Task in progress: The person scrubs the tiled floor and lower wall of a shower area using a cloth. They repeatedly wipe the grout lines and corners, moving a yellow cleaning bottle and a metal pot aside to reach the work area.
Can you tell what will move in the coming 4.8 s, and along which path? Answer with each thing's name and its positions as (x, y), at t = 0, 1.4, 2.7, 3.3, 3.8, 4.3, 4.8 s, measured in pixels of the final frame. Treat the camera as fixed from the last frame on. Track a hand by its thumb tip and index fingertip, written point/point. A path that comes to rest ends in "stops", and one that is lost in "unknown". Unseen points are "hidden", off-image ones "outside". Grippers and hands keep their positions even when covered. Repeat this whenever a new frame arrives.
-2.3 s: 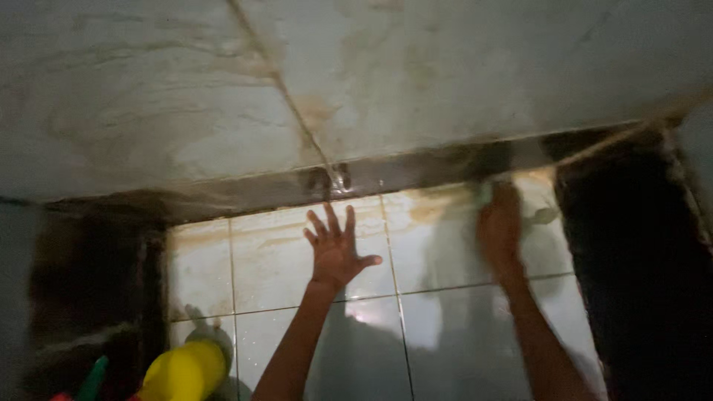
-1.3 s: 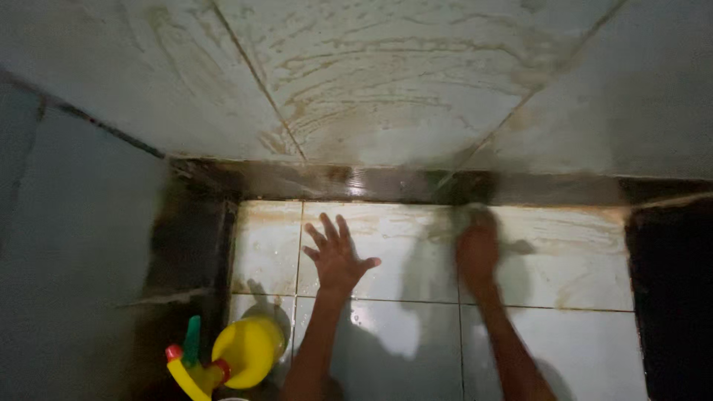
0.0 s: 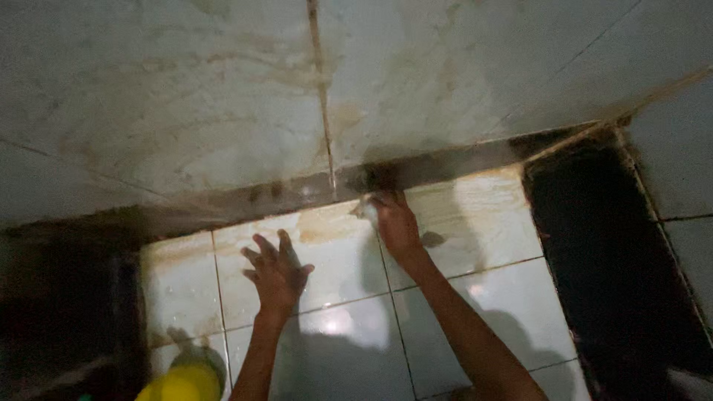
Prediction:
blue-green scrubbing cloth: (371, 208) (333, 214) (355, 258) (386, 250) (489, 223) (491, 215) (494, 212)
left hand: (313, 268)/(281, 232) (318, 259)/(308, 223) (326, 251)/(329, 227) (336, 255)/(339, 230) (342, 252)/(342, 227) stops
right hand: (385, 218)/(374, 200) (339, 214)/(337, 203) (361, 272)/(358, 254) (385, 260)/(385, 248) (500, 240)/(482, 223) (498, 231)/(494, 218) (498, 227)/(501, 215)

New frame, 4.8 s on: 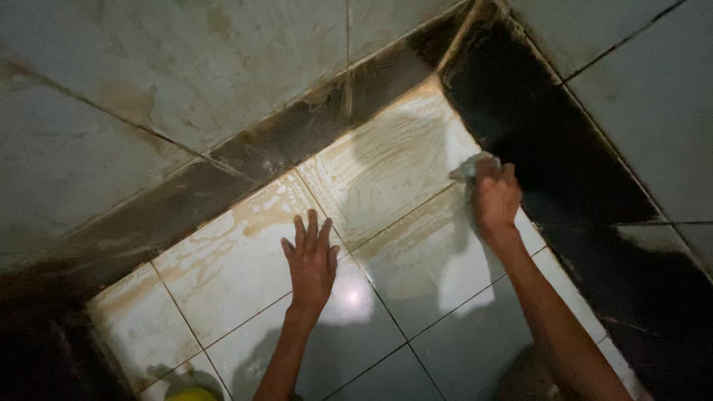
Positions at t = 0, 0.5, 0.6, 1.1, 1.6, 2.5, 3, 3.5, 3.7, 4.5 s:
blue-green scrubbing cloth: (472, 168) (468, 172) (459, 184) (477, 167) (441, 150) (401, 124) (475, 205) (446, 138) (383, 216) (398, 264)
left hand: (334, 248)/(326, 221) (332, 249)/(324, 221) (333, 249)/(324, 221) (339, 245)/(329, 217) (340, 252)/(329, 222) (355, 236)/(336, 205) (362, 243)/(347, 207) (330, 283)/(301, 253) (321, 281)/(294, 250) (280, 317)/(220, 297)
right hand: (479, 182)/(480, 169) (479, 187)/(475, 172) (465, 197)/(459, 181) (479, 181)/(483, 168) (444, 153)/(447, 147) (411, 134)/(414, 130) (485, 226)/(489, 209) (452, 142)/(453, 130) (398, 225)/(392, 203) (405, 285)/(391, 272)

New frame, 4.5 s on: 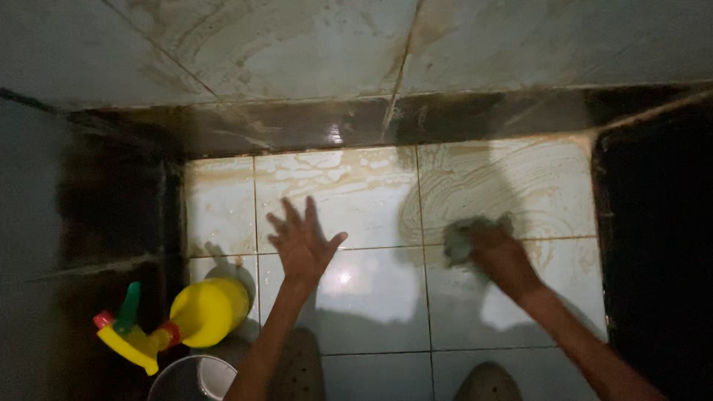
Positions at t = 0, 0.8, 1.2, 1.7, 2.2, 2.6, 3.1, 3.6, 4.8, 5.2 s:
blue-green scrubbing cloth: (468, 238) (363, 265) (324, 269) (403, 266) (284, 293) (244, 308) (252, 312) (180, 293) (182, 227) (183, 209)
left hand: (345, 238)/(305, 199) (326, 242)/(283, 206) (318, 245)/(276, 208) (309, 247)/(265, 215) (269, 317)/(228, 293) (265, 337)/(226, 313) (250, 326)/(206, 302) (242, 315)/(192, 311) (234, 314)/(175, 308) (235, 313)/(176, 308)
right hand: (467, 259)/(458, 242) (361, 279)/(362, 262) (320, 286)/(315, 262) (401, 270)/(394, 251) (295, 296)/(283, 285) (253, 322)/(237, 312) (265, 305)/(257, 304) (192, 286)/(179, 283) (193, 223)/(187, 216) (194, 207)/(201, 208)

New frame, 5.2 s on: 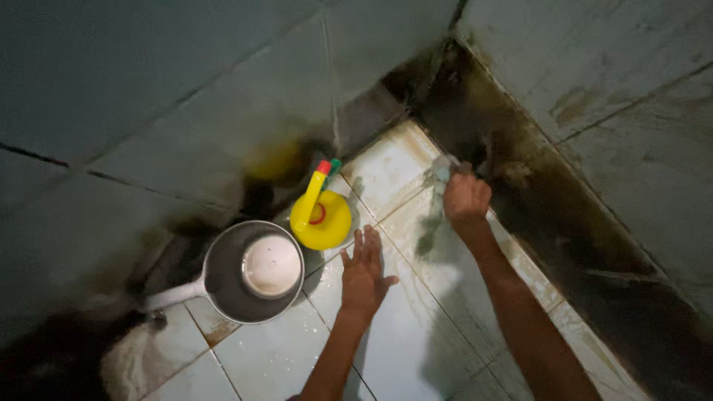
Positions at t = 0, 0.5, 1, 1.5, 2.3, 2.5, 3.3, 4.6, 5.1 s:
blue-green scrubbing cloth: (443, 173) (406, 204) (398, 192) (398, 192) (398, 192) (398, 192) (370, 223) (338, 175) (399, 217)
yellow spray bottle: (321, 219) (321, 219) (305, 219) (383, 238) (564, 279) (550, 304) stops
left hand: (396, 283)/(374, 234) (399, 284)/(378, 239) (313, 274)/(282, 253) (390, 274)/(364, 233) (570, 307)/(576, 263) (538, 293)/(544, 262) (350, 252)/(349, 225) (338, 244)/(321, 214) (341, 247)/(322, 217)
right hand: (451, 181)/(454, 187) (417, 216)/(416, 196) (282, 250)/(299, 202) (377, 253)/(392, 234) (588, 299)/(622, 303) (542, 301)/(549, 303) (382, 242)/(369, 220) (349, 186)/(339, 172) (396, 228)/(398, 216)

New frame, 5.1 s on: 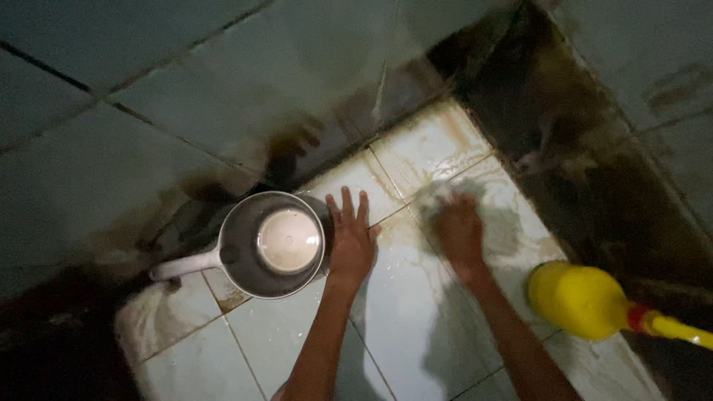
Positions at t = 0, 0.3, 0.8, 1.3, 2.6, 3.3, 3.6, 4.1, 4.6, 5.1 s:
blue-green scrubbing cloth: (441, 200) (417, 199) (415, 203) (418, 195) (486, 154) (422, 204) (414, 184) (435, 151) (442, 118) (354, 151)
left hand: (380, 228)/(363, 196) (382, 237)/(359, 200) (344, 251)/(317, 215) (345, 251)/(315, 212) (390, 230)/(371, 191) (425, 229)/(433, 196) (412, 205)/(429, 173) (419, 166)/(425, 127) (336, 208)/(331, 183) (329, 221)/(311, 188)
right hand: (437, 211)/(440, 199) (431, 214)/(427, 186) (424, 216)/(424, 193) (422, 207)/(424, 189) (495, 160)/(497, 154) (446, 213)/(441, 198) (472, 195)/(481, 167) (437, 175)/(443, 154) (445, 127)/(446, 113) (360, 165)/(360, 145)

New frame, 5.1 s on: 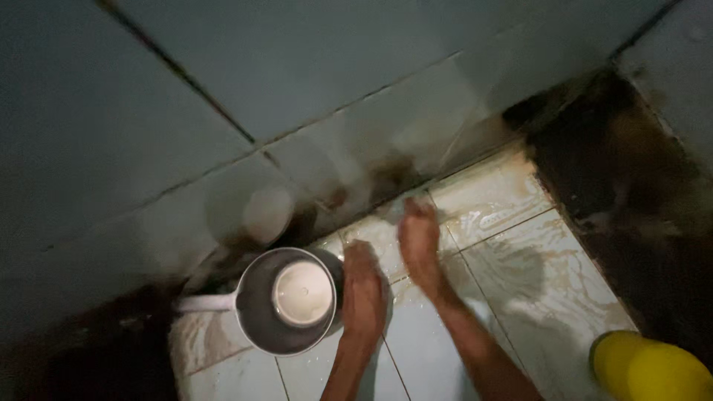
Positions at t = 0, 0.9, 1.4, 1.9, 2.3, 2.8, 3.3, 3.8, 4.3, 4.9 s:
blue-green scrubbing cloth: (403, 209) (408, 207) (479, 173) (485, 163) (354, 234) (349, 286) (357, 293) (364, 299) (419, 305) (422, 300)
grey pot with long handle: (285, 301) (285, 301) (285, 301) (285, 301) (285, 301) (285, 301) (281, 314) (436, 293) (539, 310) (587, 322)
left hand: (376, 282)/(361, 247) (356, 272)/(338, 244) (359, 271)/(340, 235) (361, 271)/(342, 237) (368, 279)/(352, 250) (360, 333)/(351, 305) (362, 350)/(351, 315) (380, 360)/(384, 325) (404, 333)/(416, 297) (411, 327)/(417, 299)
right hand: (408, 224)/(410, 204) (409, 214)/(411, 199) (467, 186)/(474, 189) (484, 175)/(486, 174) (368, 243)/(371, 238) (357, 285)/(355, 271) (322, 308)/(330, 298) (499, 313)/(506, 300) (595, 360)/(603, 362) (517, 354)/(526, 340)

